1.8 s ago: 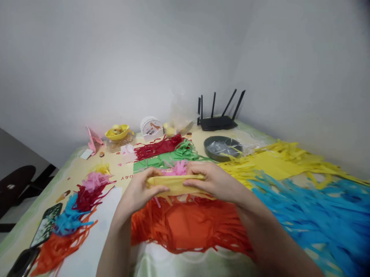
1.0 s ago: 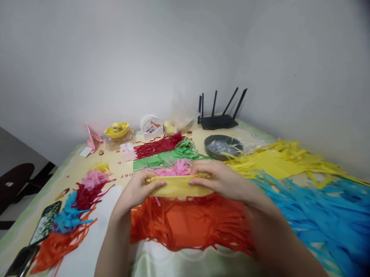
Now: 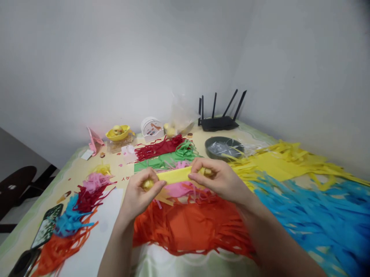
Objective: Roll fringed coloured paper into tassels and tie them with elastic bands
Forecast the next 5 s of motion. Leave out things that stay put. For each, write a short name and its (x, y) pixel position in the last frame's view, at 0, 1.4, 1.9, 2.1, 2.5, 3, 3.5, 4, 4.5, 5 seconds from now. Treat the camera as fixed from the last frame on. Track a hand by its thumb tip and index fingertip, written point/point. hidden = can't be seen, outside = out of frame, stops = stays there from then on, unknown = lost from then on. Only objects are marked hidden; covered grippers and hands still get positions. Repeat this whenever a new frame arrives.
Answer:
yellow fringed paper tassel: (175, 176) (175, 172) (175, 172) (174, 172) (174, 182) (183, 181) (181, 180) (157, 180) (163, 186) (161, 189)
left hand: (162, 181)/(159, 185) (161, 178)/(161, 175) (158, 176)/(163, 173) (158, 176)/(163, 178) (166, 183)/(169, 181) (169, 177)/(178, 174) (169, 172)/(172, 170) (147, 160)/(150, 163) (162, 165)/(159, 163) (166, 167)/(163, 167)
right hand: (190, 173)/(193, 177) (189, 171)/(183, 167) (190, 170)/(184, 170) (190, 172)/(185, 173) (189, 181)/(180, 187) (181, 174)/(179, 185) (175, 173)/(170, 172) (196, 140)/(194, 142) (208, 148)/(209, 145) (216, 143)/(218, 141)

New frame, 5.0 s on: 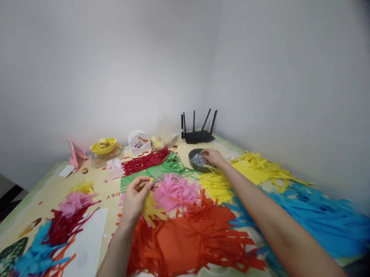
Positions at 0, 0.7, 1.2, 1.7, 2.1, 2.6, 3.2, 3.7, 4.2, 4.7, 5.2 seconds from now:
yellow fringed paper tassel: (150, 206) (158, 207) (156, 206) (157, 209) (156, 209) (157, 206) (158, 207) (137, 189) (88, 191) stops
thin white ribbon: hidden hidden hidden hidden hidden hidden hidden hidden hidden (236, 146) (274, 37)
left hand: (155, 182)/(152, 182) (157, 184)/(157, 184) (155, 185)/(156, 187) (155, 185)/(157, 187) (157, 185)/(155, 185) (158, 186)/(155, 183) (159, 185)/(155, 182) (133, 173)/(133, 168) (100, 194)/(100, 191) (151, 164)/(151, 163) (281, 80)/(271, 81)
right hand: (199, 156)/(200, 154) (169, 167)/(170, 164) (157, 181)/(159, 178) (156, 181)/(156, 179) (156, 180)/(157, 180) (156, 179)/(157, 182) (160, 178)/(161, 183) (169, 167)/(165, 166) (216, 147)/(216, 149) (227, 134)/(228, 134) outside

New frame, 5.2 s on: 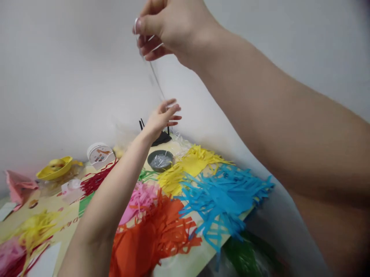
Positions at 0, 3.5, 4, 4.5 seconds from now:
thin white ribbon: (153, 75) hidden outside outside
right hand: (145, 25)/(139, 37) (169, 154)/(167, 157) (103, 269)/(109, 269) outside

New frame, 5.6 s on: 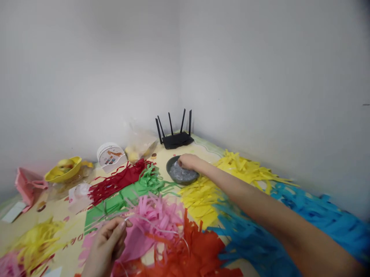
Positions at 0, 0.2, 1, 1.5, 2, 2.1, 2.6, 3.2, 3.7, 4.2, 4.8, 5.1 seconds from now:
yellow fringed paper tassel: (42, 238) (42, 238) (42, 238) (42, 238) (42, 238) (42, 238) (42, 238) (42, 238) (42, 238) (15, 224) (20, 255) (18, 252)
thin white ribbon: (149, 226) (148, 226) (127, 242) outside outside outside outside outside outside outside outside outside
pink paper tassel: (9, 265) (9, 265) (9, 265) (9, 265) (9, 265) (9, 265) (9, 265) (9, 265) (9, 265) (9, 265) (18, 263) (23, 262)
left hand: (125, 221)/(127, 230) (124, 223)/(124, 235) (123, 221)/(130, 223) (95, 270)/(112, 252) outside outside outside outside (56, 263)/(66, 256) outside (35, 259)/(37, 250) (16, 250)/(13, 253)
right hand: (180, 169)/(180, 165) (178, 174)/(178, 169) (170, 167)/(170, 169) (101, 272)/(107, 255) outside outside outside outside outside (101, 269)/(110, 266) (98, 274)/(107, 274) outside/(106, 276)

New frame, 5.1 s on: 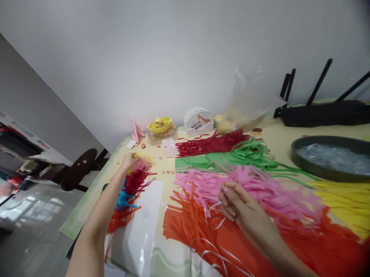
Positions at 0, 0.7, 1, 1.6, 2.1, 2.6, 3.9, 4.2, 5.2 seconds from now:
yellow fringed paper tassel: (136, 160) (131, 164) (137, 158) (151, 165) (137, 162) (129, 163) (135, 189) (135, 186) (125, 181)
thin white ribbon: (213, 233) (213, 238) (212, 239) (216, 241) (216, 238) (219, 245) (214, 247) (215, 249) (236, 248)
pink paper tassel: (142, 165) (144, 165) (152, 161) (159, 173) (158, 168) stops
dark red paper tassel: (136, 181) (136, 181) (136, 181) (136, 181) (136, 181) (136, 181) (143, 175) (142, 174) (140, 169)
left hand: (141, 157)/(139, 158) (141, 155)/(139, 150) (148, 152)/(145, 151) (154, 168)/(157, 167) (140, 155)/(144, 152) (110, 146)/(113, 144) (141, 171)/(143, 170) (134, 165)/(137, 163) (216, 170)/(223, 166)
right hand: (222, 188)/(222, 193) (221, 186)/(220, 189) (204, 190)/(205, 192) (158, 165)/(161, 164) (158, 155)/(161, 156) (158, 159)/(160, 153) (140, 167)/(140, 167) (142, 163)/(142, 161) (243, 188)/(242, 194)

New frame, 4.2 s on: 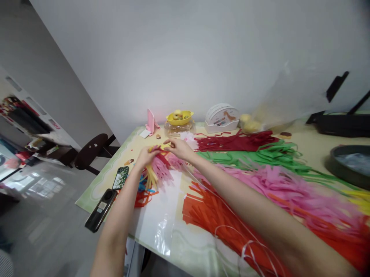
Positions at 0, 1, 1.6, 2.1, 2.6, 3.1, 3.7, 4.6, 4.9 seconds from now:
yellow fringed paper tassel: (151, 171) (142, 164) stops
thin white ribbon: (238, 237) (268, 238) stops
green fringed paper sheet: (244, 158) (244, 158) (236, 154) (239, 152) (248, 146) (221, 125) (253, 150) (294, 162) (298, 163)
left hand: (155, 149)/(158, 148) (244, 164)/(252, 161) (234, 161)/(235, 160) (247, 162)/(241, 158) (241, 142)/(241, 140) (198, 106)/(194, 108) (238, 142)/(243, 140) (236, 161)/(263, 151) (259, 162)/(277, 144)
right hand: (167, 147)/(165, 146) (283, 182)/(278, 188) (337, 155)/(326, 153) (263, 158)/(258, 157) (237, 161)/(238, 156) (245, 149)/(246, 147) (266, 159)/(265, 130) outside/(327, 156) outside/(315, 154)

